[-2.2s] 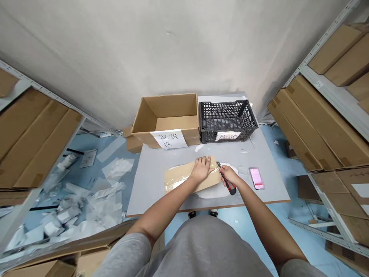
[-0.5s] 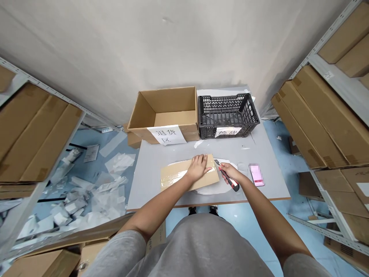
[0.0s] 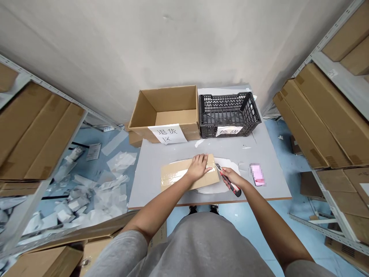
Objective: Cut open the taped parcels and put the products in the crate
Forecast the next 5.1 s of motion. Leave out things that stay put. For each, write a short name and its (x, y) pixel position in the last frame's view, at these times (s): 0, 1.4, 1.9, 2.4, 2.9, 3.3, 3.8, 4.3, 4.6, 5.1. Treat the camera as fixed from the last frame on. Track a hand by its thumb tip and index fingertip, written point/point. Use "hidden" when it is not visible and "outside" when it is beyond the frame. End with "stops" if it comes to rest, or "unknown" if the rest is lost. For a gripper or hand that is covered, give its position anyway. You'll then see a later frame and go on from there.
red and black utility knife: (229, 182) (226, 180) (226, 176) (226, 177) (228, 183) (225, 181) (221, 185) (225, 178) (223, 175) (223, 179)
left hand: (212, 168)/(209, 155) (212, 168)/(208, 155) (212, 169)/(208, 156) (212, 169)/(208, 156) (212, 169)/(208, 156) (212, 169)/(209, 156) (212, 168)/(209, 156) (212, 167)/(209, 156) (209, 172)/(214, 166) (209, 178)/(212, 167)
right hand: (219, 169)/(222, 174) (222, 176)/(221, 166) (220, 167)/(219, 162) (221, 168)/(217, 164) (223, 174)/(221, 168) (220, 172)/(220, 167) (217, 176)/(215, 170) (221, 173)/(220, 167) (223, 175)/(221, 169) (224, 177)/(222, 171)

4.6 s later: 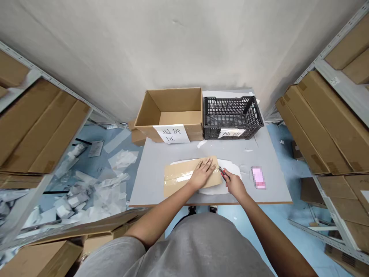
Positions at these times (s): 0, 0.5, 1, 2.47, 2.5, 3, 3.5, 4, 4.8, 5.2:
taped cardboard parcel: (192, 175) (191, 174) (191, 174) (188, 177) (189, 176) (191, 180) (191, 186) (178, 176) stops
red and black utility knife: (225, 176) (225, 180) (225, 180) (204, 163) (204, 162) (206, 174) (209, 165) (219, 173) (211, 176) (213, 182)
left hand: (211, 173)/(216, 166) (211, 178)/(214, 168) (215, 183)/(214, 170) (173, 185)/(167, 181) (172, 184)/(169, 180) (170, 159)/(162, 158) (201, 171)/(184, 160) (193, 190)/(196, 163) (197, 166)/(191, 156) (197, 167)/(191, 156)
right hand: (225, 176)/(222, 170) (226, 178)/(224, 172) (224, 176)/(222, 170) (204, 166)/(203, 155) (204, 164)/(202, 154) (205, 176)/(205, 170) (207, 168)/(206, 159) (213, 168)/(214, 162) (207, 170)/(207, 164) (208, 179)/(209, 171)

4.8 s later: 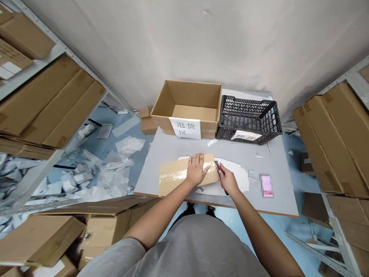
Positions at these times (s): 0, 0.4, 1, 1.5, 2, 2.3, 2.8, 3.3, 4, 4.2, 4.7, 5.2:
red and black utility knife: (221, 176) (223, 183) (223, 176) (226, 181) (223, 171) (221, 168) (220, 173) (225, 180) (217, 168) (218, 166) (219, 171) (229, 181)
left hand: (209, 165)/(204, 153) (209, 165)/(204, 153) (210, 166)/(206, 152) (211, 166)/(206, 152) (209, 169)/(207, 153) (209, 170)/(208, 154) (208, 168)/(208, 158) (207, 165)/(208, 157) (205, 187)/(203, 170) (204, 189)/(205, 173) (204, 188)/(206, 173) (217, 174)/(212, 170)
right hand: (219, 170)/(219, 164) (220, 179)/(220, 171) (219, 174)/(219, 166) (222, 173)/(222, 167) (215, 172)/(221, 162) (213, 171)/(219, 161) (215, 171)/(218, 162) (221, 173)/(222, 167) (214, 169)/(212, 164) (216, 167)/(214, 163) (214, 169)/(212, 167) (224, 173)/(222, 170)

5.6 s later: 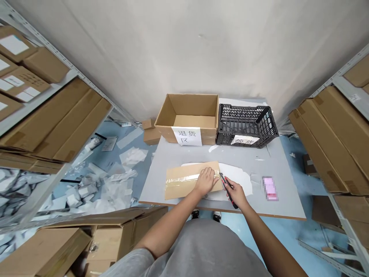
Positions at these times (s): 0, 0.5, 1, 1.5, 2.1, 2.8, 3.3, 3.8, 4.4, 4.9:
taped cardboard parcel: (193, 179) (193, 180) (193, 181) (193, 183) (193, 187) (194, 185) (193, 184) (192, 188) (192, 183) (192, 183)
red and black utility knife: (229, 191) (229, 195) (222, 179) (215, 165) (223, 178) (214, 174) (213, 170) (211, 178) (214, 174) (220, 171)
left hand: (219, 177)/(213, 175) (219, 176)/(213, 174) (209, 188)/(203, 179) (191, 193)/(187, 188) (177, 170)/(178, 169) (181, 187)/(161, 170) (171, 184)/(165, 170) (170, 185)/(167, 170) (170, 167)/(172, 170) (167, 173)/(169, 169)

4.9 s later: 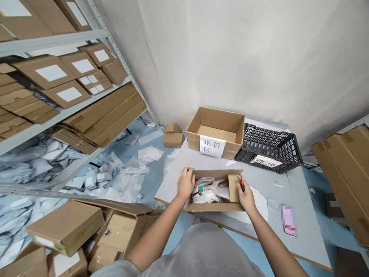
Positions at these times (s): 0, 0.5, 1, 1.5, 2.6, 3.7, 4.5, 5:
taped cardboard parcel: (214, 190) (216, 190) (216, 192) (222, 192) (223, 194) (216, 194) stops
red and black utility knife: (242, 185) (232, 190) (233, 193) (260, 192) (248, 197) (245, 199) (246, 206) (245, 209)
left hand: (193, 175)/(195, 171) (210, 208)/(205, 188) (207, 204)/(199, 189) (202, 203)/(203, 188) (203, 211)/(203, 180) (199, 174)/(200, 172) (202, 175)/(202, 173) (201, 182)/(200, 172)
right hand: (239, 183)/(236, 177) (231, 197)/(230, 192) (233, 195)/(231, 194) (255, 195)/(252, 185) (239, 200)/(246, 198) (235, 203)/(243, 188) (235, 207)/(243, 195) (237, 207)/(240, 202)

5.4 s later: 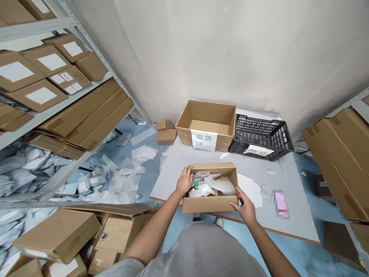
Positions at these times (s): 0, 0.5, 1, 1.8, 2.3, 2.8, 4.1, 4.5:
red and black utility knife: (240, 199) hidden hidden (253, 203) (253, 203) (253, 203) hidden hidden
small green and white product box: (198, 185) (198, 185) (198, 185) (203, 186) (205, 186) (205, 187) (211, 178) (208, 175)
translucent white wrapping: (212, 185) (212, 185) (212, 185) (201, 185) (206, 186) (209, 184) (203, 183) (202, 189)
left hand: (191, 174)/(194, 168) (191, 173)/(193, 167) (192, 176)/(193, 168) (204, 194)/(204, 176) (200, 198)/(202, 180) unknown

